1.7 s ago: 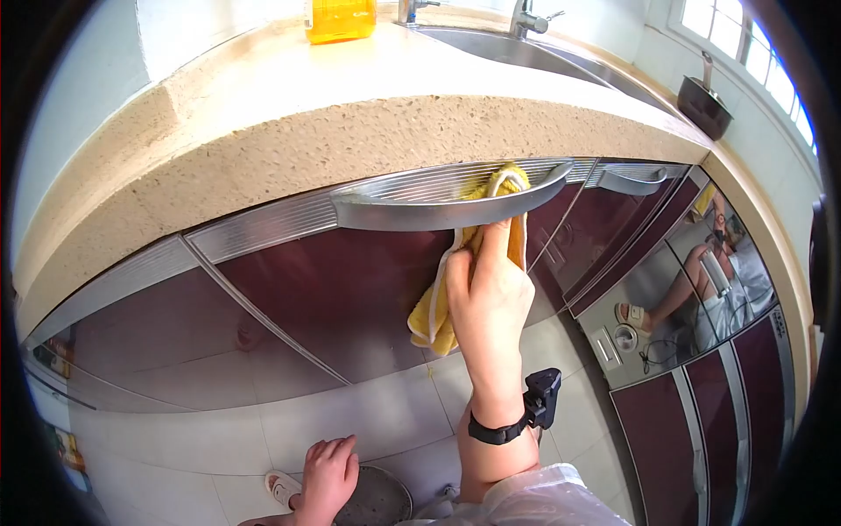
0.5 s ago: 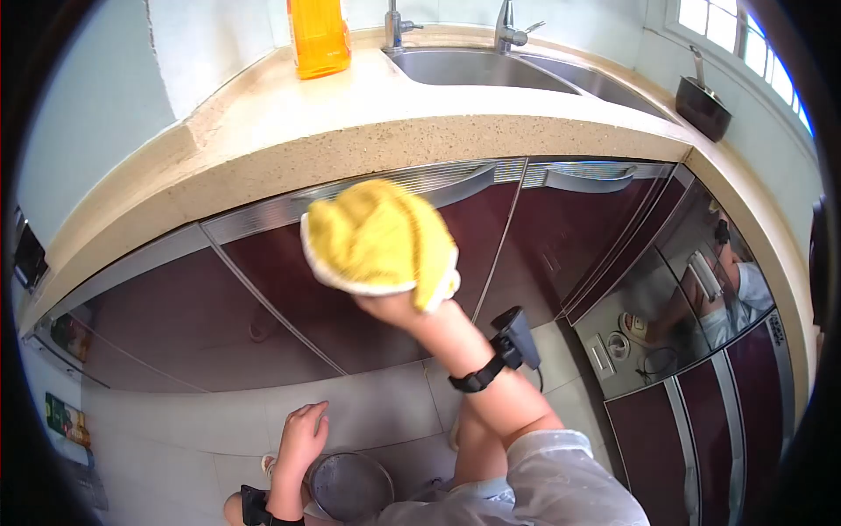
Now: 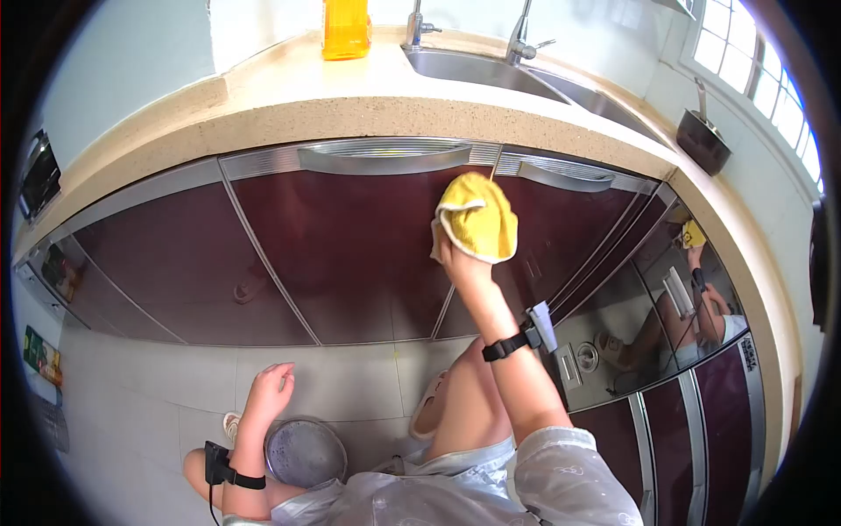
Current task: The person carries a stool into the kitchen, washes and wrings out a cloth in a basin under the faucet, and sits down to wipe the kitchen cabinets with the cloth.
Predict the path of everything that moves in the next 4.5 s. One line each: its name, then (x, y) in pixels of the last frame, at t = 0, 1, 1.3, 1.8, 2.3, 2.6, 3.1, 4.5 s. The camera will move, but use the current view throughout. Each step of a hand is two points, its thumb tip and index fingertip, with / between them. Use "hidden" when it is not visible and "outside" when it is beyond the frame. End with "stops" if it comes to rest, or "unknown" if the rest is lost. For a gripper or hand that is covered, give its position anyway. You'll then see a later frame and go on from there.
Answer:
yellow cleaning cloth: (477, 218) (446, 281) (451, 247) (496, 186) (475, 187) (473, 192) (467, 192) (477, 240)
left hand: (290, 376)/(291, 365) (425, 239)/(418, 235) (454, 217)/(442, 195) (364, 331)/(364, 319) (338, 344)/(343, 338) (343, 340)/(346, 334) stops
right hand: (436, 228)/(443, 203) (493, 293)/(467, 300) (464, 246)/(460, 212) (504, 173)/(514, 160) (487, 159)/(497, 153) (482, 168)/(490, 159) (480, 192)/(485, 156) (491, 207)/(498, 212)

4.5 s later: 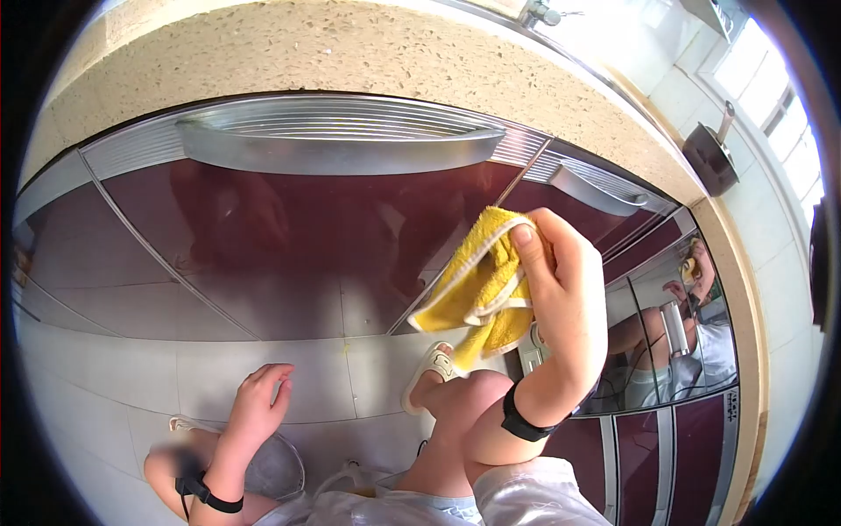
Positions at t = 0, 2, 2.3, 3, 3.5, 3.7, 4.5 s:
yellow cleaning cloth: (484, 283) (472, 256) (461, 258) (444, 268) (453, 265) (465, 269) (493, 243)
right hand: (515, 235)/(520, 240) (522, 166)/(546, 178) (522, 168)/(551, 179) (509, 164)/(540, 143) (513, 164)/(540, 146) (548, 171)/(577, 161) (554, 218)/(573, 194)

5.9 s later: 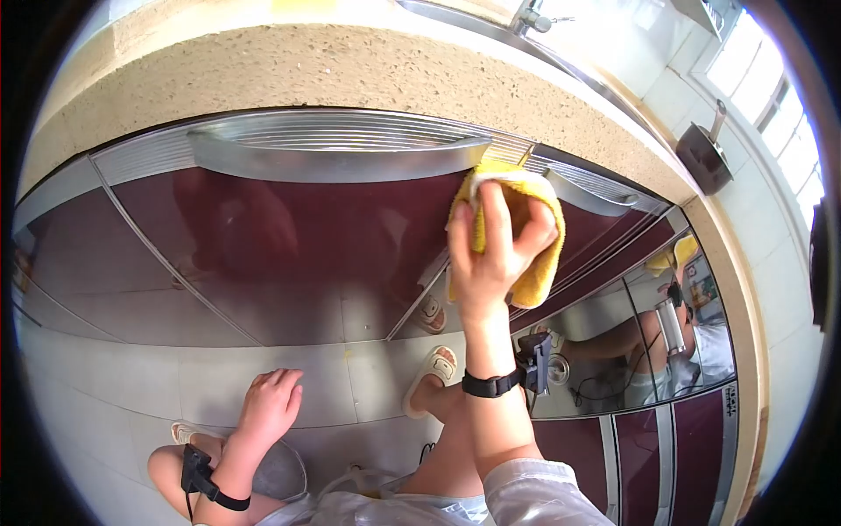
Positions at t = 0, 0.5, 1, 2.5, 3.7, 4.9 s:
right hand: (463, 207)/(474, 183) (498, 209)/(511, 181) (485, 209)/(499, 178) (486, 213)/(484, 178) (502, 215)/(503, 183) (505, 206)/(505, 181)

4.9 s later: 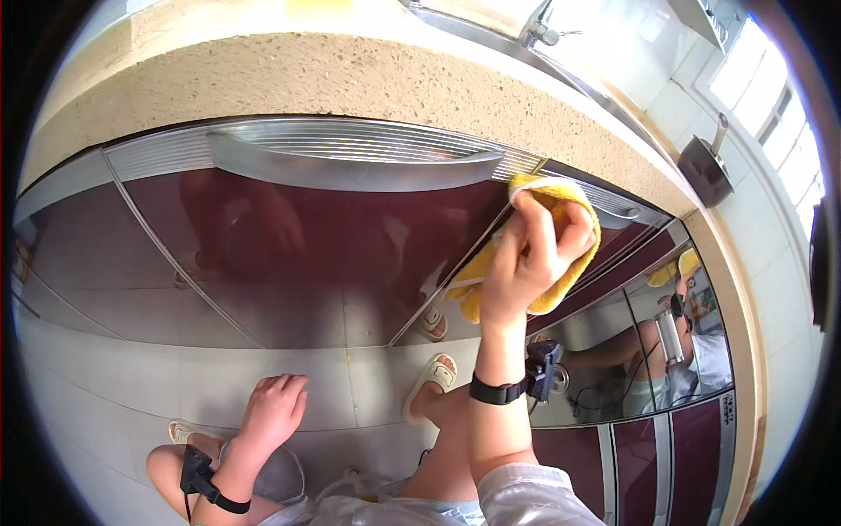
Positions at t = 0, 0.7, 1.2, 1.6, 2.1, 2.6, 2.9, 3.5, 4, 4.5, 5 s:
yellow cleaning cloth: (528, 243) (530, 243) (514, 239) (509, 237) (530, 239) (527, 241) (527, 242) (554, 251) (487, 230) (466, 223) (464, 252)
left hand: (302, 394)/(303, 382) (306, 394)/(307, 382) (311, 394)/(312, 383) (310, 395)/(311, 383) (309, 394)/(310, 382) (308, 393)/(309, 381) (309, 394)/(310, 383) (318, 379)/(317, 364) (309, 394)/(308, 381) (292, 401)/(292, 388) (283, 418)/(282, 406)
right hand: (514, 218)/(515, 194) (508, 211)/(515, 189) (478, 229)/(486, 193) (475, 221)/(487, 183) (501, 217)/(509, 186) (502, 216)/(515, 185) (498, 211)/(513, 182) (558, 230)/(599, 209) (500, 188)/(534, 187) (505, 167)/(536, 169) (527, 170)/(546, 156)

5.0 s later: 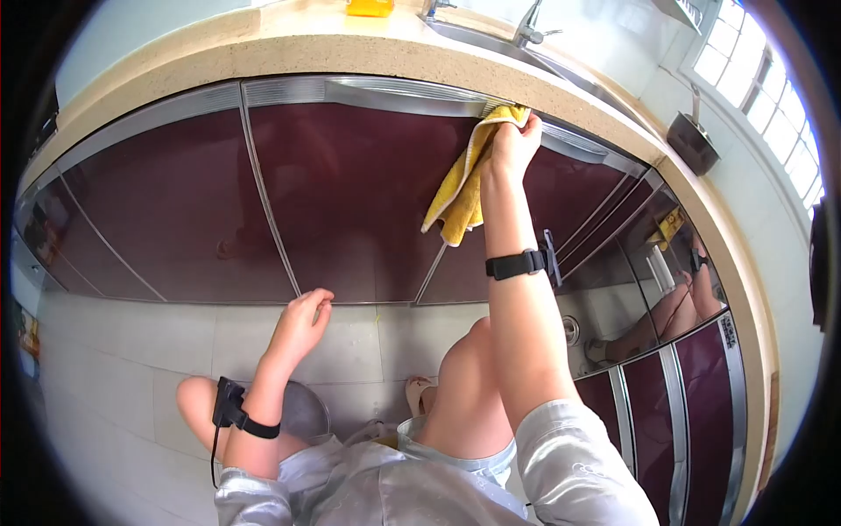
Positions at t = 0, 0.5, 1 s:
yellow cleaning cloth: (469, 171) (473, 157) (475, 151)

